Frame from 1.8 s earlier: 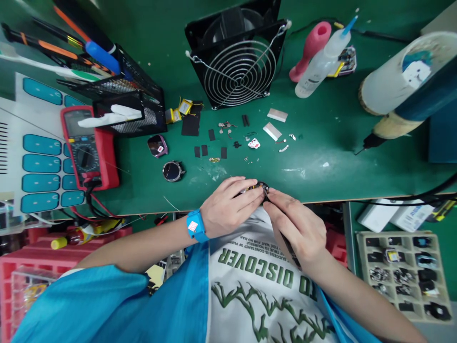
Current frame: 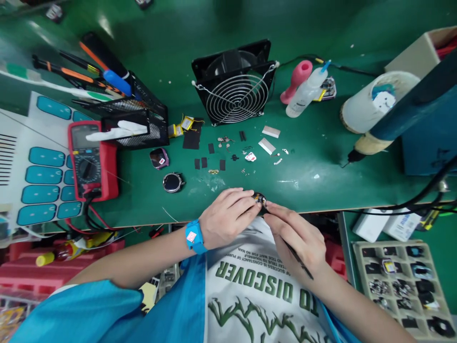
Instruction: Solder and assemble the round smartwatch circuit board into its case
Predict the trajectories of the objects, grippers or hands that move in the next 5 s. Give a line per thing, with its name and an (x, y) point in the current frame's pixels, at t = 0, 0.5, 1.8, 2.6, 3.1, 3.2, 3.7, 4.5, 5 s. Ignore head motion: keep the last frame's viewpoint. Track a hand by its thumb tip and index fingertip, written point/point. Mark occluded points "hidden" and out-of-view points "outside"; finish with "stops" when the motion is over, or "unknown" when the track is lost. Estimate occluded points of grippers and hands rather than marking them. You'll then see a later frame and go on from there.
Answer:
black tweezers: (293, 252) (298, 247) (305, 224) (302, 220) (305, 220) (305, 221) (302, 223) (305, 222) (305, 220)
right hand: (272, 227)/(262, 220) (275, 230)/(264, 220) (275, 214)/(268, 216) (273, 216)/(263, 209) (276, 216)/(266, 208) (277, 216)/(267, 208) (274, 216)/(262, 209) (278, 217)/(267, 210) (277, 215)/(267, 208)

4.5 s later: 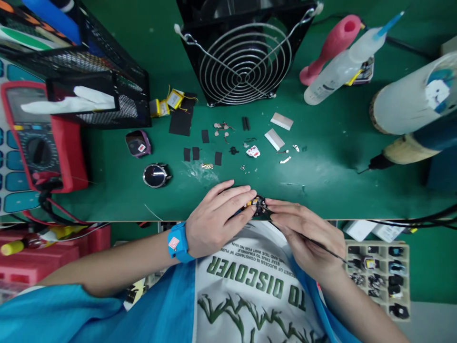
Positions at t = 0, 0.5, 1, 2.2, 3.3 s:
black tweezers: (311, 241) (312, 239) (316, 239) (310, 239) (321, 240)
left hand: (248, 217)/(258, 211) (249, 216)/(256, 210) (249, 217)/(256, 211) (252, 216)/(248, 215) (245, 215)/(256, 210)

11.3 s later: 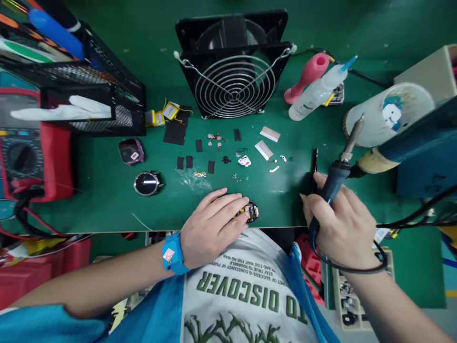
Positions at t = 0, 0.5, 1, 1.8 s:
black tweezers: (315, 173) (305, 181) (149, 223) (200, 226)
soldering iron: (333, 183) (348, 185) (275, 224) (267, 219)
left hand: (246, 224)/(248, 218) (244, 222)/(249, 218) (197, 210)/(204, 214) (235, 217)/(231, 222)
right hand: (305, 199)/(304, 203) (316, 203)/(309, 212) (251, 243)/(250, 252) (251, 238)/(249, 243)

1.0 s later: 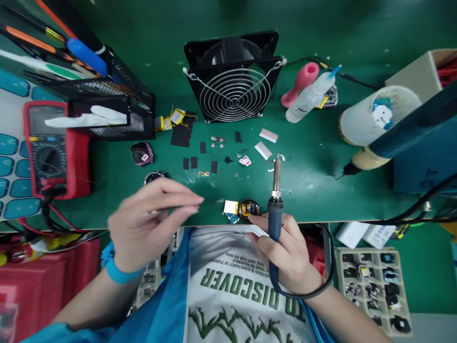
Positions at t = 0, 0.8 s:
black tweezers: (163, 210) (205, 218)
soldering iron: (275, 219) (267, 214)
left hand: (203, 202)/(209, 206) (237, 212)/(233, 216)

